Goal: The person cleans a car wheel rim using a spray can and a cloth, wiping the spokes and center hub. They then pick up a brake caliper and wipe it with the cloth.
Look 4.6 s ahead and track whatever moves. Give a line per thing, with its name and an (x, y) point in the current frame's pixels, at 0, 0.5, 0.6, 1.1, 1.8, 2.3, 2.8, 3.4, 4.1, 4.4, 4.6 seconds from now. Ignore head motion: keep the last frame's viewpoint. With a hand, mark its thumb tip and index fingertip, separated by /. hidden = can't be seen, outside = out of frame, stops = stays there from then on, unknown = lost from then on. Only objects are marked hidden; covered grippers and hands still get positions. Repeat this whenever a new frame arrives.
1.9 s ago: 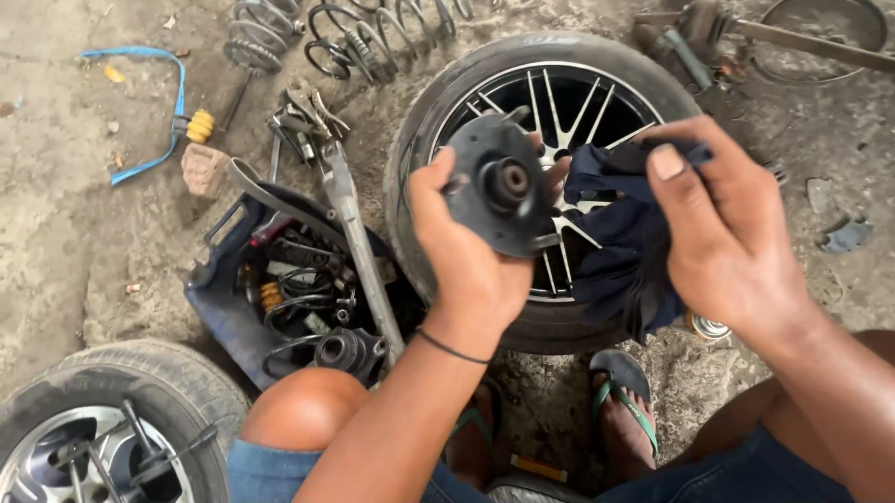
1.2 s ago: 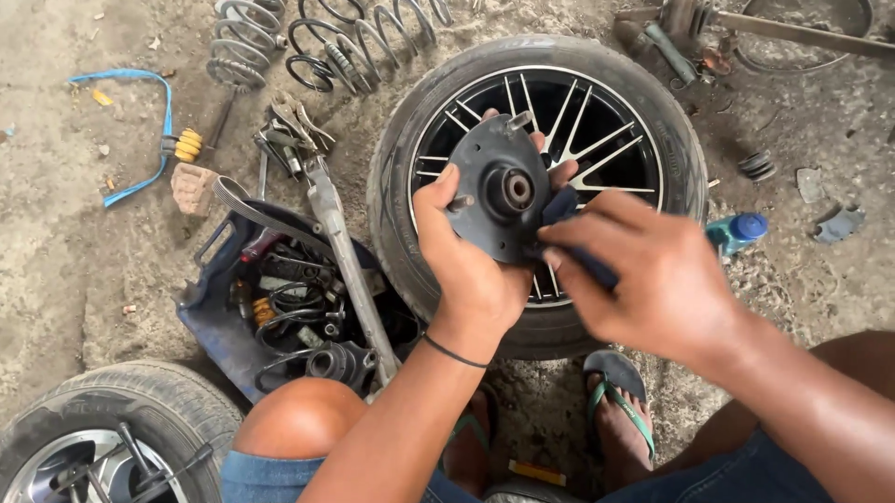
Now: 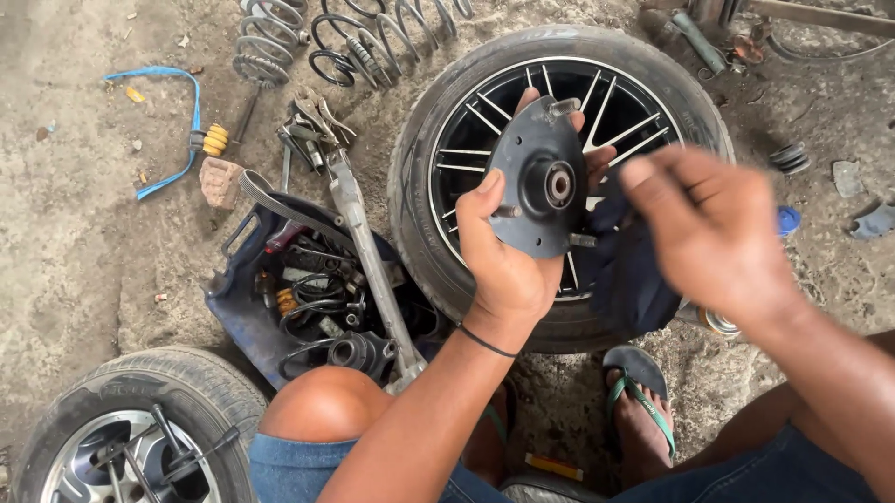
black metal strut mount: (543, 182) (540, 181) (539, 181) (538, 185) (544, 188) (563, 205) (569, 207) (586, 215) (598, 204) (590, 201) (596, 193)
dark blue cloth: (629, 258) (632, 220) (621, 218) (616, 218) (584, 250) (655, 218) (644, 231) (643, 222) (646, 252) (643, 233) (642, 252)
left hand: (496, 177)/(535, 95) (468, 160)/(558, 96) (465, 160)/(554, 94) (468, 158)/(562, 103) (494, 165)/(561, 108) (507, 172)/(592, 123) (517, 170)/(592, 145) (572, 189)/(613, 144) (613, 219)/(621, 154) (582, 195)/(608, 157) (591, 201)/(611, 159)
right hand: (628, 172)/(634, 203) (638, 195)/(634, 161) (608, 214)/(608, 181) (621, 217)/(613, 199) (579, 266)/(563, 246) (669, 175)/(686, 146) (651, 182)/(652, 162) (670, 147)/(665, 139) (648, 154)/(669, 195) (632, 177)/(645, 160) (639, 148)/(673, 199)

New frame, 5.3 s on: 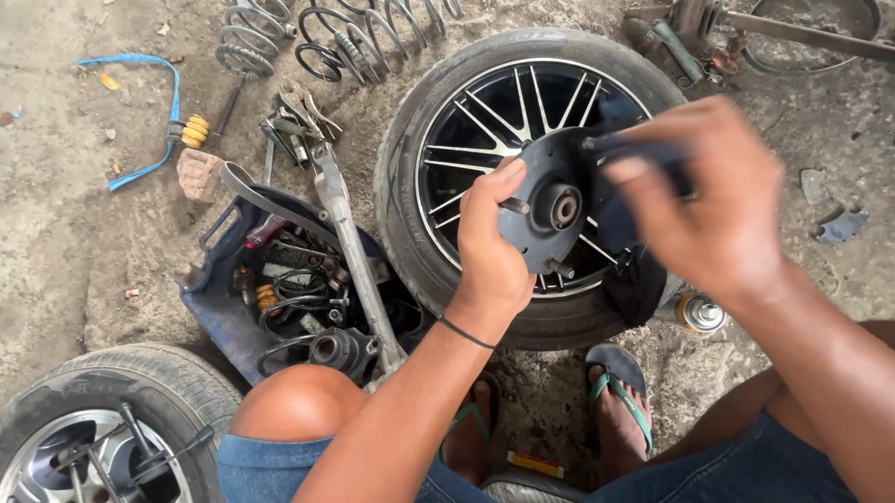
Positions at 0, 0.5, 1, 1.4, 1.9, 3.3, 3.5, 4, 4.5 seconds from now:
black metal strut mount: (552, 204) (563, 212) (556, 184) (550, 181) (560, 194) (553, 223) (551, 215) (532, 192) (519, 181)
dark blue cloth: (625, 224) (629, 187) (567, 191) (566, 234) (589, 269) (584, 169) (580, 181) (565, 244) (544, 228)
left hand: (506, 190)/(521, 175) (537, 177)/(566, 185) (496, 159)/(557, 169) (504, 168)/(562, 166) (527, 185)/(550, 137) (502, 158)/(572, 164) (504, 157)/(572, 158) (478, 147)/(533, 163) (487, 135)/(531, 161)
right hand: (617, 160)/(636, 132) (600, 167)/(626, 155) (581, 246)/(539, 243) (585, 218)/(573, 181) (582, 214)/(584, 231) (582, 221)/(600, 149) (568, 230)/(575, 175) (583, 265)/(549, 252) (552, 270)/(537, 244)

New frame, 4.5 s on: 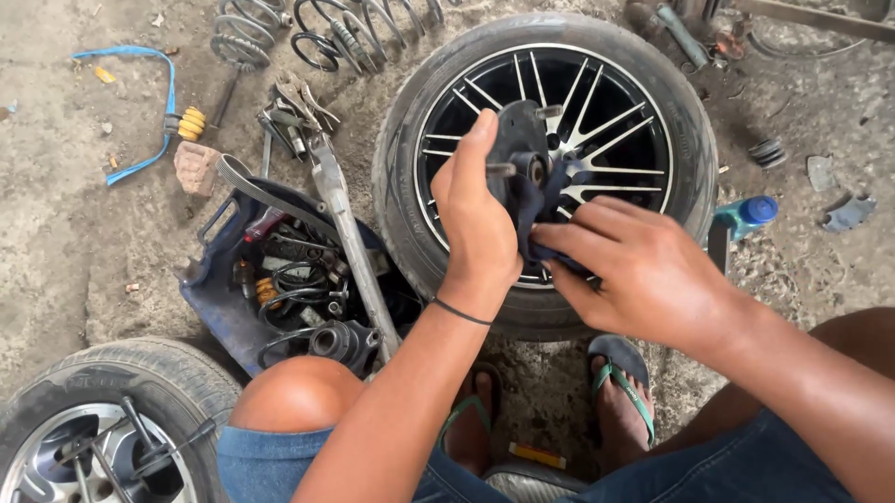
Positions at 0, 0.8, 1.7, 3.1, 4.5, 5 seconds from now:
black metal strut mount: (520, 168) (516, 168) (543, 178) (549, 189) stops
dark blue cloth: (545, 217) (542, 228) (597, 182) (596, 208) (592, 204) (597, 224)
left hand: (486, 120)/(532, 147) (471, 128)/(502, 151) (484, 139)/(513, 128) (507, 142)/(523, 144) (508, 136)/(544, 143) (509, 145)/(529, 131)
right hand: (554, 259)/(538, 233) (536, 234)/(571, 235) (589, 181)/(610, 170) (607, 196)/(588, 192) (607, 196)/(594, 184) (577, 194)/(591, 162)

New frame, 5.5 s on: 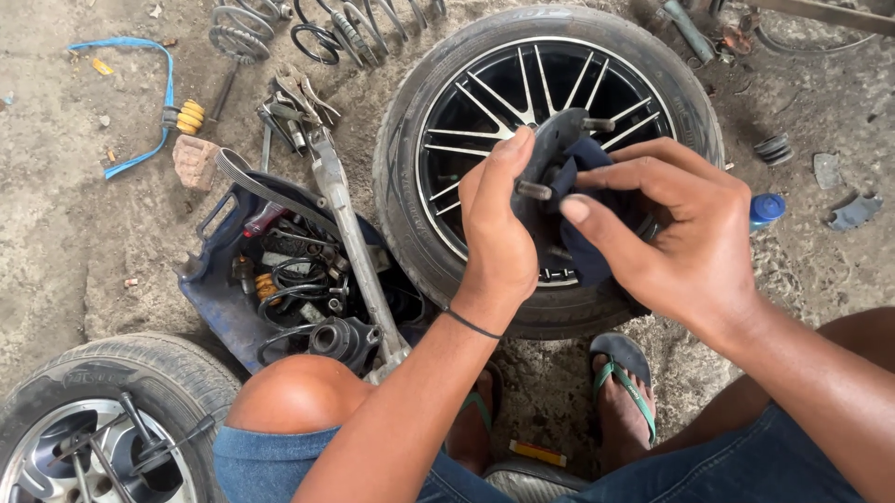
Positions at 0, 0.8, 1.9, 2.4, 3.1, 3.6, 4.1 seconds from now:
black metal strut mount: (548, 186) (547, 180) (562, 186) (588, 176) (564, 170) (558, 179) (580, 203)
dark blue cloth: (587, 217) (583, 238) (602, 203) (627, 179) (582, 209) (623, 211) (606, 207)
left hand: (524, 136)/(581, 137) (499, 144)/(520, 147) (538, 146)/(554, 174) (575, 139)/(597, 149) (517, 125)/(569, 154) (500, 122)/(554, 151) (543, 136)/(580, 154)
right hand: (575, 197)/(584, 179) (590, 206)/(581, 199) (563, 226)/(565, 202) (607, 183)/(613, 167) (590, 244)/(560, 212) (643, 191)/(613, 166) (637, 199)/(594, 181)

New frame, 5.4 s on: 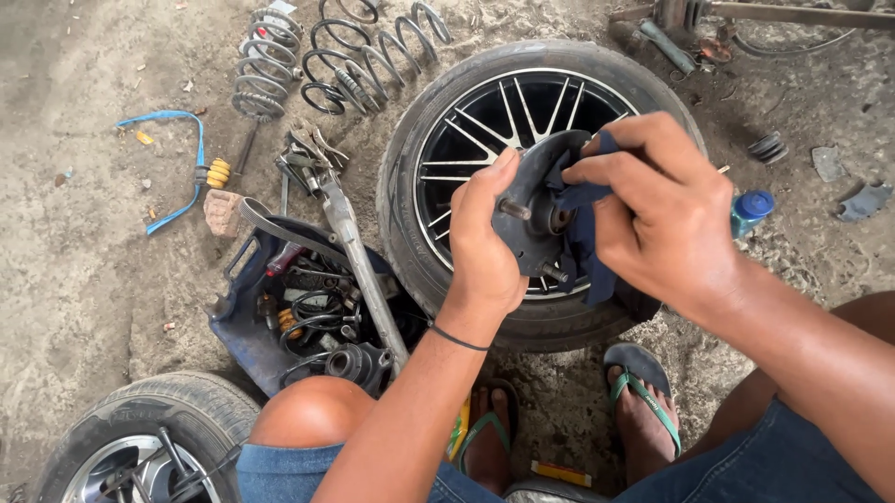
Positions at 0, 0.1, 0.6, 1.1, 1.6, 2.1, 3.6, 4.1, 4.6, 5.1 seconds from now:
black metal strut mount: (543, 207) (542, 207) (531, 203) (534, 211) (530, 207) (561, 195) (547, 212) (547, 227) (529, 249) (538, 249)
dark blue cloth: (587, 224) (583, 223) (571, 230) (588, 229) (580, 210) (628, 240) (623, 303) (629, 288) (577, 263) (567, 254)
left hand: (500, 166)/(530, 159) (508, 162)/(541, 174) (502, 162)/(530, 184) (496, 168)/(531, 174) (481, 160)/(545, 149) (511, 152)/(560, 152) (480, 191)/(519, 180) (502, 198)/(537, 197) (479, 221)/(550, 185) (482, 225)/(535, 219)
right hand: (625, 176)/(572, 171) (623, 187)/(569, 175) (589, 223)/(552, 179) (576, 179)/(584, 168) (586, 208)/(564, 173) (620, 184)/(590, 169) (606, 243)/(574, 226) (627, 229)/(624, 214) (565, 281)/(543, 235) (570, 293)/(553, 261)

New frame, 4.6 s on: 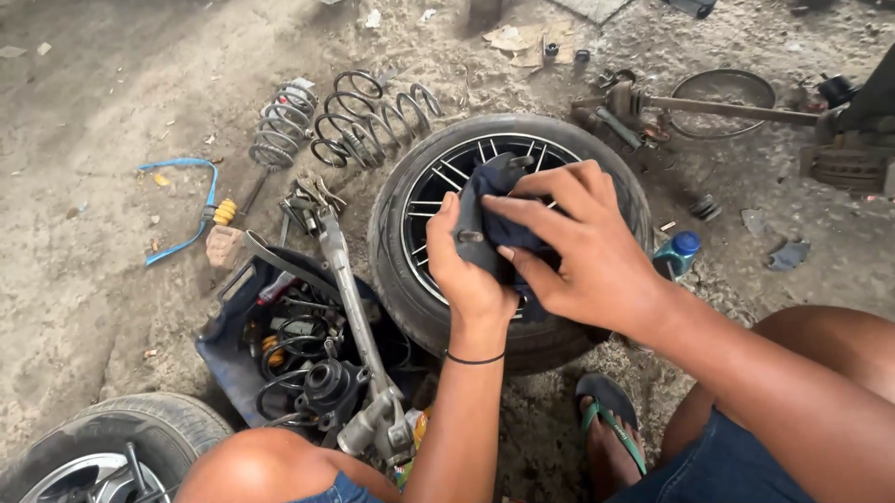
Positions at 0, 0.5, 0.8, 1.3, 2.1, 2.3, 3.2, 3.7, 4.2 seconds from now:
black metal strut mount: (481, 224) (488, 223) (497, 215) (501, 213) (509, 216) (487, 217) (493, 216) (497, 224) (514, 215)
dark blue cloth: (515, 231) (506, 219) (496, 245) (534, 245) (559, 281) (536, 293) (544, 286) (549, 240) (539, 253)
left hand: (444, 200)/(496, 176) (447, 203)/(485, 200) (444, 202)/(502, 201) (479, 223)/(502, 178) (478, 235)/(500, 179) (452, 230)/(485, 179) (435, 216)/(492, 188) (456, 210)/(505, 186) (467, 208)/(510, 191)
right hand: (508, 248)/(489, 205) (510, 252)/(494, 222) (526, 258)/(495, 252) (527, 232)/(513, 212) (547, 213)/(545, 214) (527, 243)/(522, 231) (553, 256)/(521, 248) (537, 216)/(534, 197) (519, 249)/(510, 235)

